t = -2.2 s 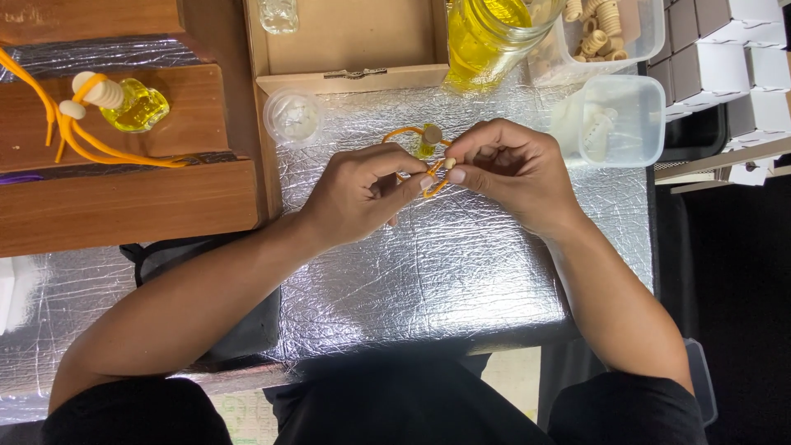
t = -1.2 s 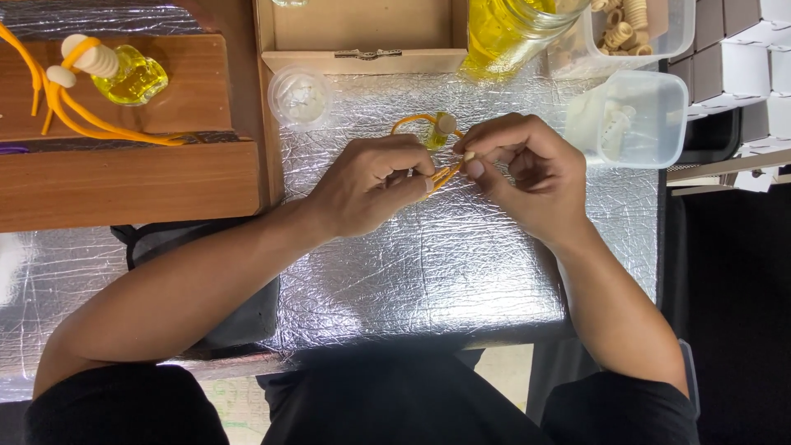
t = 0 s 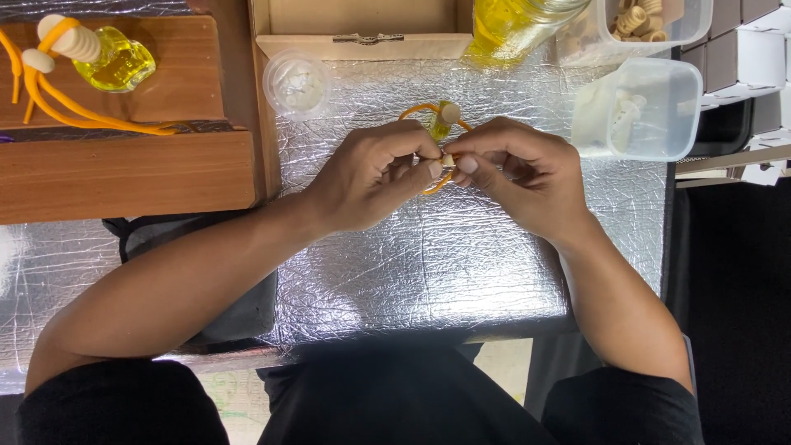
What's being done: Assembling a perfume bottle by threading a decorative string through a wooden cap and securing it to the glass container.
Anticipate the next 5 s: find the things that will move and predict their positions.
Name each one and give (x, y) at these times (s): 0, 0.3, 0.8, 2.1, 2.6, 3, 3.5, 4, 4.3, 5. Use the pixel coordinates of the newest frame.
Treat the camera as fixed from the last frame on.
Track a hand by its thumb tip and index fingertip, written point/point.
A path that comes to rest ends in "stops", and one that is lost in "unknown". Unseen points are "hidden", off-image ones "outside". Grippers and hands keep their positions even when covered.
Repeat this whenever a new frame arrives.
orange string: (440, 182) (445, 174) (443, 186) (440, 173) (419, 206) (427, 201) (435, 192) (443, 200) (437, 203) (422, 208)
small wooden bead: (447, 161) (448, 161) hidden (435, 149) (433, 168) hidden hidden hidden hidden (444, 140)
left hand: (429, 168)/(433, 181) (432, 165)/(436, 173) (442, 164)/(446, 159) (427, 140)/(419, 204) (442, 182)/(438, 196) (441, 188)/(443, 200) (439, 200)/(443, 213) (436, 226)/(440, 237) (430, 231)/(433, 243) (431, 175)/(437, 187)
right hand: (461, 161)/(448, 146) (463, 157)/(458, 150) (454, 161)/(455, 165) (467, 229)/(472, 239) (443, 206)/(441, 209) (443, 171)/(438, 183) (447, 157)/(441, 165) (453, 142)/(447, 154) (452, 140)/(446, 151) (446, 150)/(440, 158)

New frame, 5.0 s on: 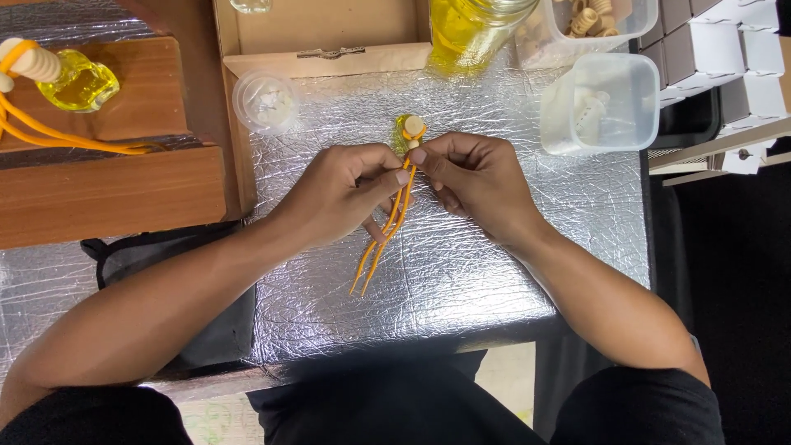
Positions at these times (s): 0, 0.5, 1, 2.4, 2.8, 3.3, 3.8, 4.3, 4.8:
small wooden bead: (413, 145) hidden hidden hidden hidden hidden hidden hidden (406, 124)
left hand: (403, 179)/(410, 191) (403, 153)/(406, 159) (403, 136)/(410, 153) (403, 167)/(401, 183) (406, 166)/(402, 184) (415, 179)/(409, 193) (406, 187)/(410, 202) (407, 180)/(405, 195) (386, 141)/(388, 134)
right hand: (415, 154)/(412, 163) (409, 165)/(406, 166) (399, 175)/(398, 183) (409, 135)/(405, 156) (410, 130)/(406, 154) (410, 127)/(408, 150) (413, 128)/(411, 151) (412, 124)/(409, 153) (449, 121)/(440, 100)

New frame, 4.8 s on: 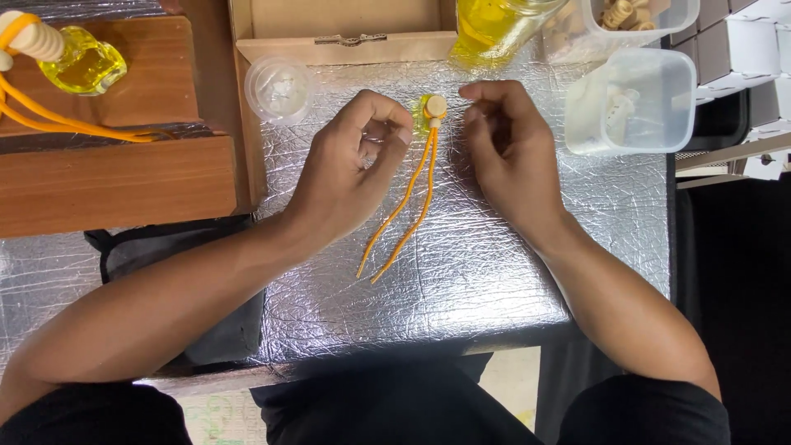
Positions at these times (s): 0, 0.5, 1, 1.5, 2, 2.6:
small yellow perfume bottle with wooden cap: (429, 111) (434, 114) (435, 112) (431, 102) (411, 78) (406, 74)
orange string: (414, 201) (390, 183) (386, 99) (371, 94) (347, 77) (321, 93)
small wooden bead: (435, 124) (435, 124) (427, 106) (419, 92) (398, 67) (391, 62)
left hand: (405, 136)/(407, 129) (411, 143)/(413, 128) (416, 162)/(412, 121) (410, 176)/(418, 170) (403, 161)/(404, 148) (401, 161)/(403, 147)
right hand: (470, 117)/(462, 94) (437, 125)/(442, 97) (442, 125)/(446, 100) (449, 124)/(446, 98) (433, 137)/(434, 71) (423, 143)/(431, 68)

